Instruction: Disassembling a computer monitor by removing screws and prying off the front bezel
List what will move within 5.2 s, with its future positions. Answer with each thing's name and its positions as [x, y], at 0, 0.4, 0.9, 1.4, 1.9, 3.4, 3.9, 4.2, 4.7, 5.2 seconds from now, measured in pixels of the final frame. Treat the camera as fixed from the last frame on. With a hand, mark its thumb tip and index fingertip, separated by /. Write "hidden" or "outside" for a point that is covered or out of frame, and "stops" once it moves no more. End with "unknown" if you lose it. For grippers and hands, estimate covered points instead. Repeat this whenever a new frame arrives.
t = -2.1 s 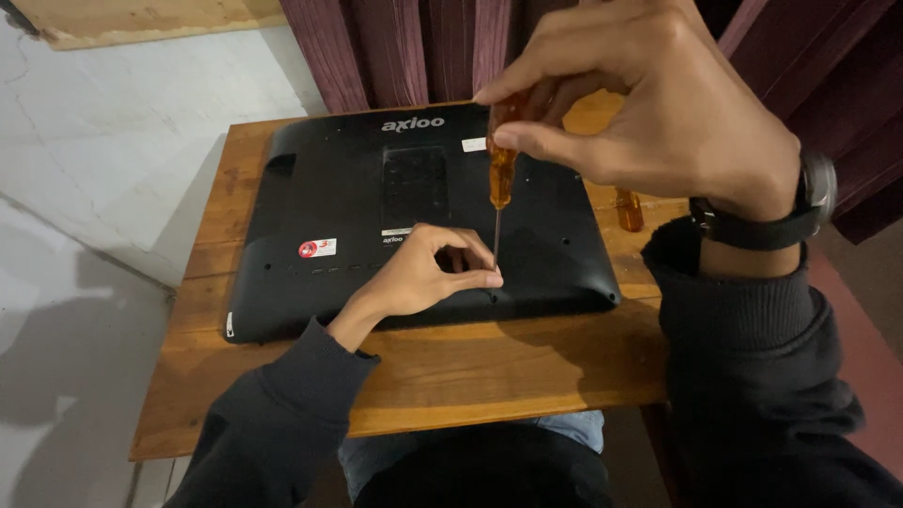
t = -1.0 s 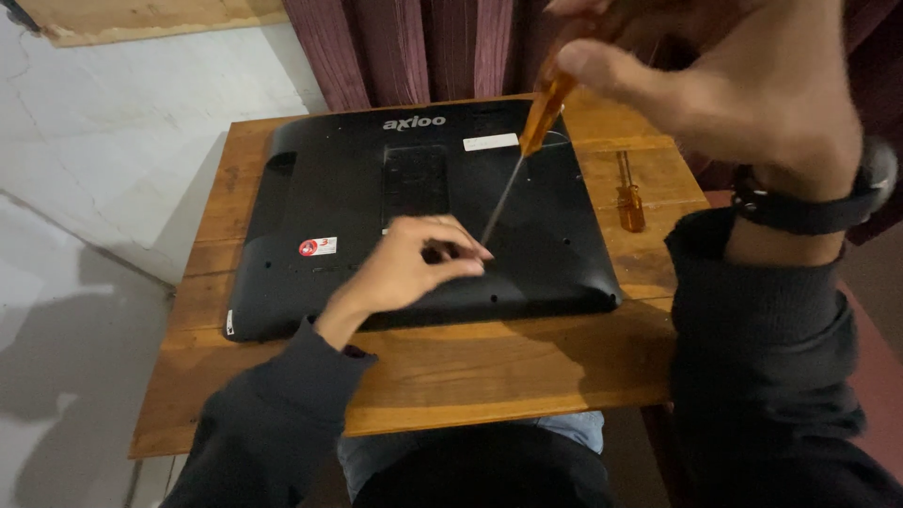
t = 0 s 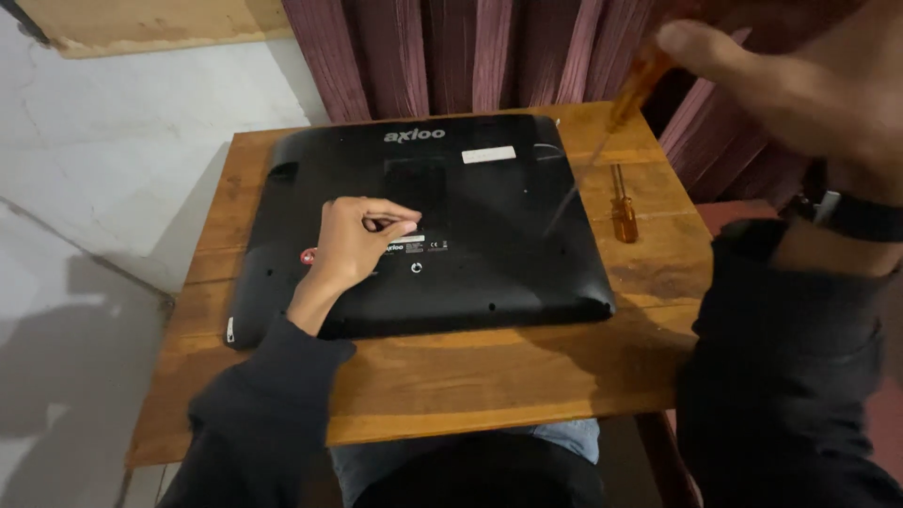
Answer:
long screwdriver with orange handle: [622, 113] [668, 149] [661, 176] [657, 186] [669, 196] stops
left hand: [417, 224]/[419, 215] [553, 271]/[568, 233] [624, 278]/[623, 278] [623, 282]/[617, 285] [620, 285]/[623, 282] [617, 289]/[628, 279] [615, 286]/[620, 289] [615, 285]/[616, 287] [613, 287]/[626, 282] [615, 287]/[618, 287]
right hand: [680, 24]/outside [692, 65]/[693, 41] [678, 114]/[697, 82] [668, 114]/[683, 100] [701, 106]/[706, 116] [708, 108]/[707, 109] [698, 119]/[690, 117] [699, 111]/[702, 100] [706, 114]/[703, 102] [717, 120]/[705, 111]

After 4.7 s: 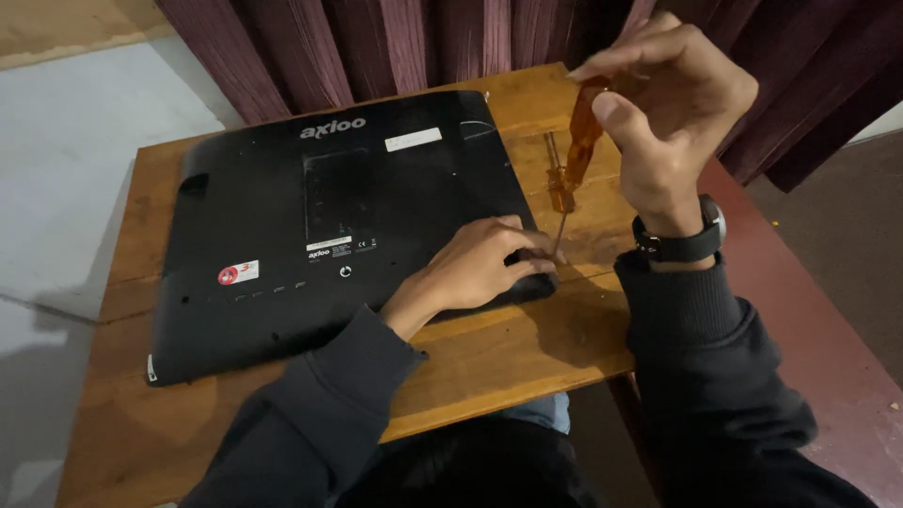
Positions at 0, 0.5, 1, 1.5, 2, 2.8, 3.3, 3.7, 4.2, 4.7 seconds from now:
right hand: [597, 84]/[597, 70] [610, 89]/[600, 80] [605, 83]/[597, 76] [589, 93]/[588, 79] [588, 95]/[581, 78] [575, 93]/[583, 69] [593, 83]/[590, 78] [574, 87]/[584, 85] stops

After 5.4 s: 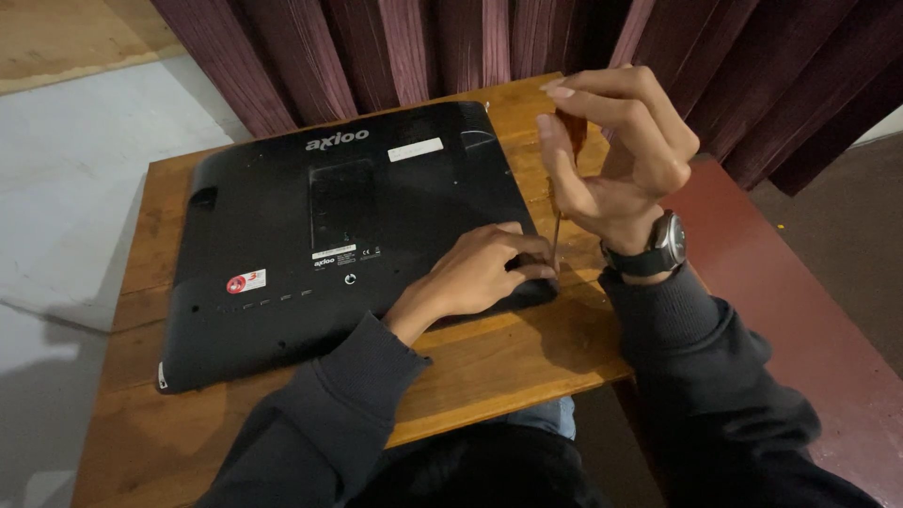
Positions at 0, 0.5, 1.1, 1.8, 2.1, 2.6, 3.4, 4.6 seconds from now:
right hand: [549, 108]/[560, 101] [571, 118]/[572, 104] [576, 110]/[575, 102] [588, 107]/[578, 98] [565, 104]/[569, 101] [548, 110]/[552, 107] [588, 116]/[577, 96] [609, 101]/[584, 91]

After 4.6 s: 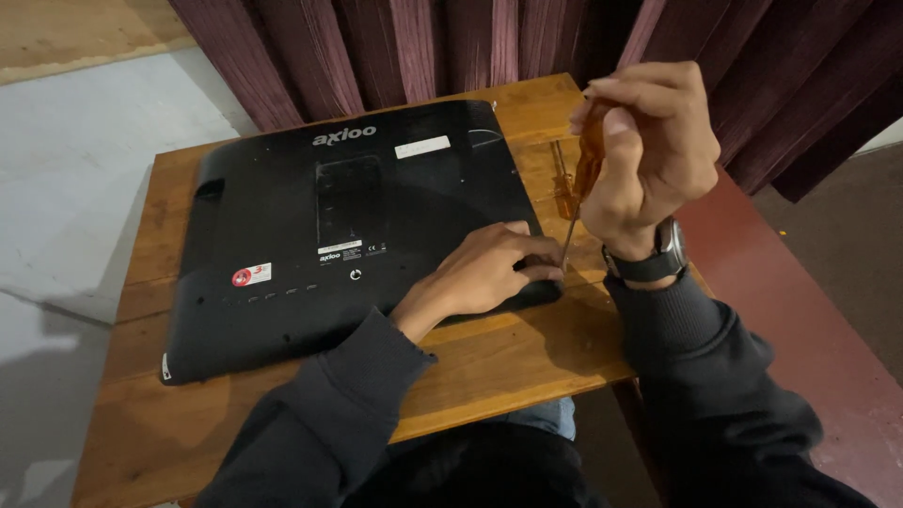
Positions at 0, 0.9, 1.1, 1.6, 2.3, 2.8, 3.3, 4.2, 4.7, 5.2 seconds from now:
right hand: [628, 102]/[601, 92] [586, 114]/[591, 103] [618, 116]/[597, 95] [606, 110]/[599, 103] [603, 116]/[591, 108] [609, 111]/[600, 99] [595, 106]/[597, 102] [588, 111]/[590, 104] [590, 111]/[585, 103] [604, 109]/[595, 103]

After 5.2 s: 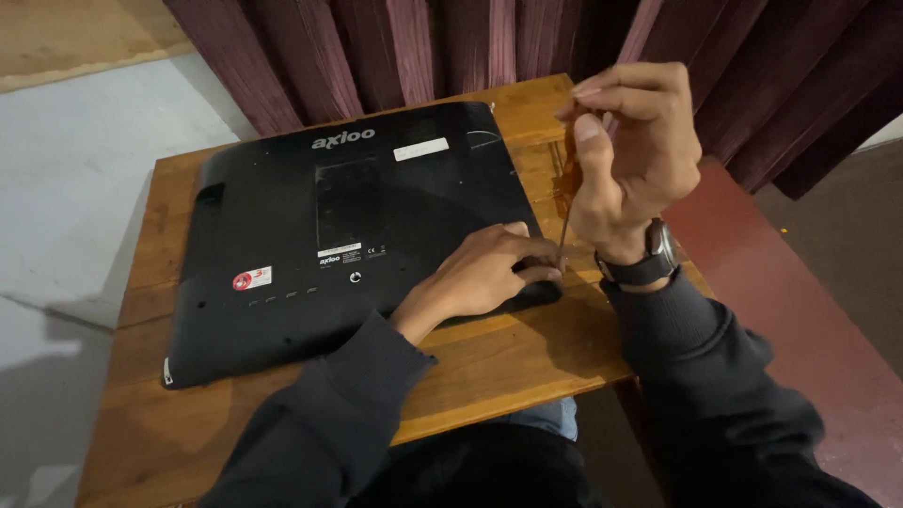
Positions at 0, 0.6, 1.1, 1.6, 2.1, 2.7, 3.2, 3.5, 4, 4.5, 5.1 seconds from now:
long screwdriver with orange handle: [574, 183] [577, 181] [578, 175] [583, 176] [580, 173] [576, 170] [585, 176] [584, 172] [583, 173] [590, 174] [592, 173]
right hand: [597, 111]/[589, 105] [592, 108]/[583, 97] [560, 117]/[566, 107] [569, 124]/[562, 104] [568, 109]/[566, 82] [544, 117]/[552, 92] [575, 110]/[567, 93] [562, 114]/[571, 98] [557, 116]/[560, 97] [574, 115]/[560, 97] [577, 111]/[561, 96]

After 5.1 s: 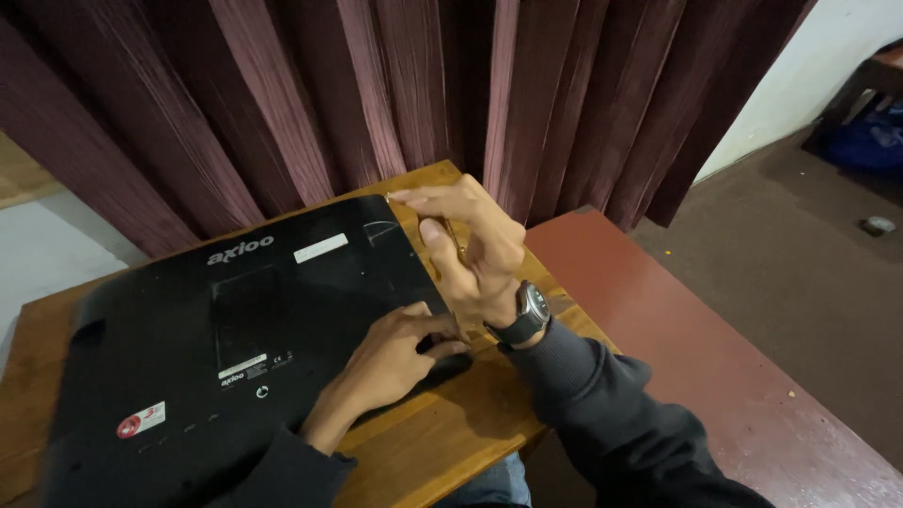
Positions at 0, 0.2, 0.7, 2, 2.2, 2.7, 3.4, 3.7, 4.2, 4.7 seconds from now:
long screwdriver with orange handle: [446, 262] [442, 259] [446, 264] [439, 262] [438, 260] [438, 263] [440, 261] [441, 258] [472, 234] [482, 219]
left hand: [464, 345]/[459, 347] [460, 345]/[454, 349] [464, 343]/[458, 348] [460, 351]/[462, 346] [464, 346]/[458, 348] [464, 345]/[458, 346] [464, 338]/[462, 348] [463, 335]/[465, 341] [460, 356]/[452, 349] [410, 341]/[412, 337]
right hand: [421, 218]/[407, 207] [414, 217]/[411, 206] [425, 216]/[410, 202] [427, 218]/[419, 206] [407, 218]/[415, 207] [413, 221]/[415, 206] [404, 215]/[413, 197] [414, 212]/[427, 188] [470, 163]/[487, 141] [503, 140]/[516, 119]

